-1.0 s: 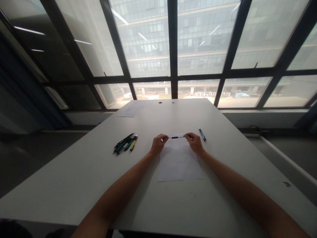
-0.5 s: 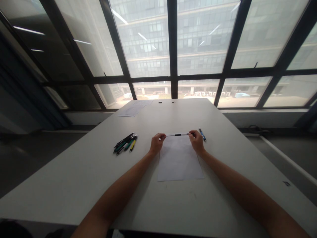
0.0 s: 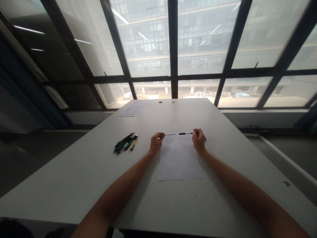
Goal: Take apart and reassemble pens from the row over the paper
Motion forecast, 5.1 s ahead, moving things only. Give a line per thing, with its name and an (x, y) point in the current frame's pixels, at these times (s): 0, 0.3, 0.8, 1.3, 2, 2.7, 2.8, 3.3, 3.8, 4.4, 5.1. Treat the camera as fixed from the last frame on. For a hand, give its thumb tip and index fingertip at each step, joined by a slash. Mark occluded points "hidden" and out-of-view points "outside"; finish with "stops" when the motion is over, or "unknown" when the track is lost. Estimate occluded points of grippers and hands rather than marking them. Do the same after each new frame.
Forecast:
clear pen barrel with black grip: (186, 134) (188, 132) (182, 135) (181, 137) (178, 139) stops
thin ink refill: (169, 135) (167, 133) (172, 135) (172, 136) (174, 138) (176, 143) (176, 143) (177, 141) (177, 142) (179, 142) (180, 140)
left hand: (164, 135)/(165, 135) (163, 135)/(163, 135) (166, 136)/(166, 136) (167, 137)/(167, 137) (168, 138)/(169, 138) (171, 142)/(172, 142) (171, 142)/(172, 142) (170, 142)/(171, 142) (170, 142)/(171, 141) (168, 140)/(168, 139) (166, 137)/(167, 135)
right hand: (194, 133)/(193, 130) (196, 132)/(194, 131) (187, 135)/(186, 134) (186, 138)/(185, 137) (181, 141)/(183, 131) (182, 143)/(180, 144) (182, 143)/(180, 144) (185, 140)/(183, 142) stops

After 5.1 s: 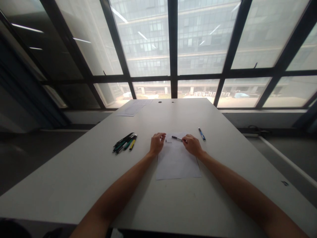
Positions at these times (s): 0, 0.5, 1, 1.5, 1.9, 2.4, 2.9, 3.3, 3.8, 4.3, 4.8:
left hand: (165, 137)/(167, 135) (169, 141)/(170, 140) (169, 143)/(170, 143) (168, 138)/(168, 138) (169, 139)/(169, 136) (169, 140)/(169, 136) (170, 141)/(171, 138) (171, 142)/(172, 139) (172, 142)/(173, 139) (168, 138)/(169, 135) (167, 139)/(167, 137)

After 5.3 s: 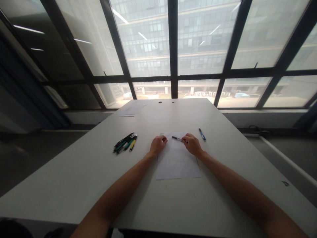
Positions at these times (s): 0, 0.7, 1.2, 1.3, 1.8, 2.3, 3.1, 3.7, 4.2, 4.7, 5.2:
clear pen barrel with black grip: (177, 139) (177, 139) (177, 139) (177, 139) (177, 139) (177, 139) (179, 139) (184, 133) stops
thin ink refill: (179, 139) (178, 140) (177, 140) (176, 140) (176, 140) (176, 141) (173, 135) (170, 133) stops
right hand: (183, 139)/(182, 142) (182, 140)/(181, 143) (182, 141)/(181, 143) (181, 141)/(181, 143) (181, 142)/(180, 144) (181, 142)/(180, 144) (186, 137)/(184, 136) (189, 135)/(188, 136) (190, 134)/(189, 134) stops

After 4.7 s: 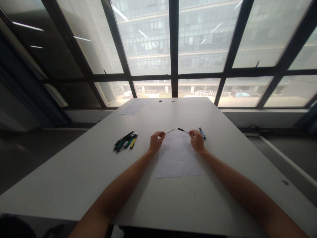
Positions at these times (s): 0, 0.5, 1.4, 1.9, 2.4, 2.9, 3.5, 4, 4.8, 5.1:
clear pen barrel with black grip: (185, 132) (186, 132) (181, 135) (178, 136) stops
left hand: (165, 135)/(165, 135) (165, 134)/(165, 134) (167, 136)/(168, 136) stops
right hand: (191, 133)/(189, 133) (191, 133)/(190, 133) (188, 135)/(186, 135) (185, 137)/(183, 136) (184, 137)/(183, 137) (184, 137)/(182, 137) (183, 138)/(182, 138) (184, 137)/(182, 136) (182, 140)/(180, 138) (181, 140)/(180, 139)

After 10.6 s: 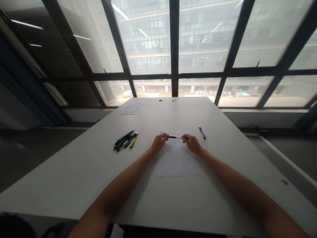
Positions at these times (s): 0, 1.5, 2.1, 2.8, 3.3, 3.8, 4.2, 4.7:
clear pen barrel with black grip: (178, 138) (185, 134) (191, 138) (195, 134) (190, 134) (187, 137) (186, 137) (190, 136)
small pen tip cone: (168, 137) (176, 138) (183, 146) (187, 132) (181, 138) (180, 142) (180, 142) (181, 137)
left hand: (169, 136)/(169, 139) (171, 137)/(173, 137) (167, 134)/(170, 137) (172, 141)/(173, 140) (174, 147)/(175, 143) stops
right hand: (183, 138)/(182, 140) (189, 130)/(186, 133) (197, 128)/(195, 137) (199, 127)/(189, 130) (186, 132)/(187, 136) (179, 138)/(183, 140) (179, 139)/(183, 140) (183, 134)/(185, 137)

